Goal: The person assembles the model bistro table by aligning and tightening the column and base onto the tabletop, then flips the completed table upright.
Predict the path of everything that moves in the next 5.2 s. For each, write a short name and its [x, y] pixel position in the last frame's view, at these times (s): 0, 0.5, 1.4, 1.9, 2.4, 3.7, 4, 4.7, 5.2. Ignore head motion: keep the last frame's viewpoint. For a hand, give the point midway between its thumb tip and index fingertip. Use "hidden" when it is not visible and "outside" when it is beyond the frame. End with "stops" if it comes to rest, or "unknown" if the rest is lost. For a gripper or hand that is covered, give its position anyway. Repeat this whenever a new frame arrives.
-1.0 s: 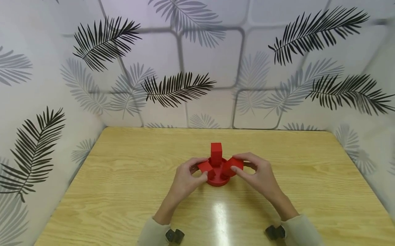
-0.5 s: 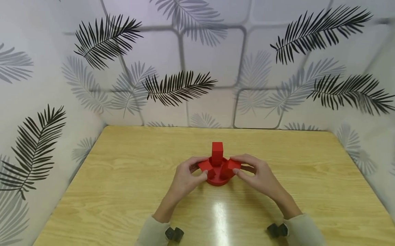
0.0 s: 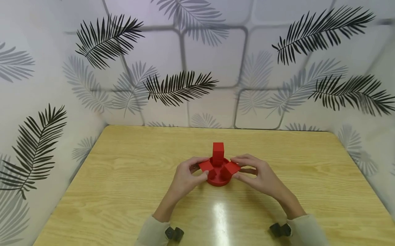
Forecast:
right hand: [231, 164] [230, 165] [226, 162] [225, 161] [222, 159] [230, 160] [234, 163] stops

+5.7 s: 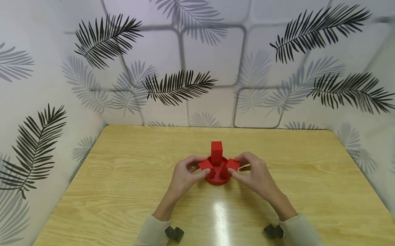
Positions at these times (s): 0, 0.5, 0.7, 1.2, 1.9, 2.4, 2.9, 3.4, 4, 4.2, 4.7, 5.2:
red round model table: [217, 171] [217, 171] [217, 171] [218, 171] [219, 166] [221, 165] [224, 159] [223, 160] stops
red block-shaped table leg: [230, 167] [230, 168] [230, 168] [230, 168] [228, 154] [230, 153] [234, 145] [236, 146] hidden hidden hidden hidden
left hand: [208, 162] [210, 162] [209, 163] [211, 165] [212, 161] [212, 160] [211, 159] [210, 156] stops

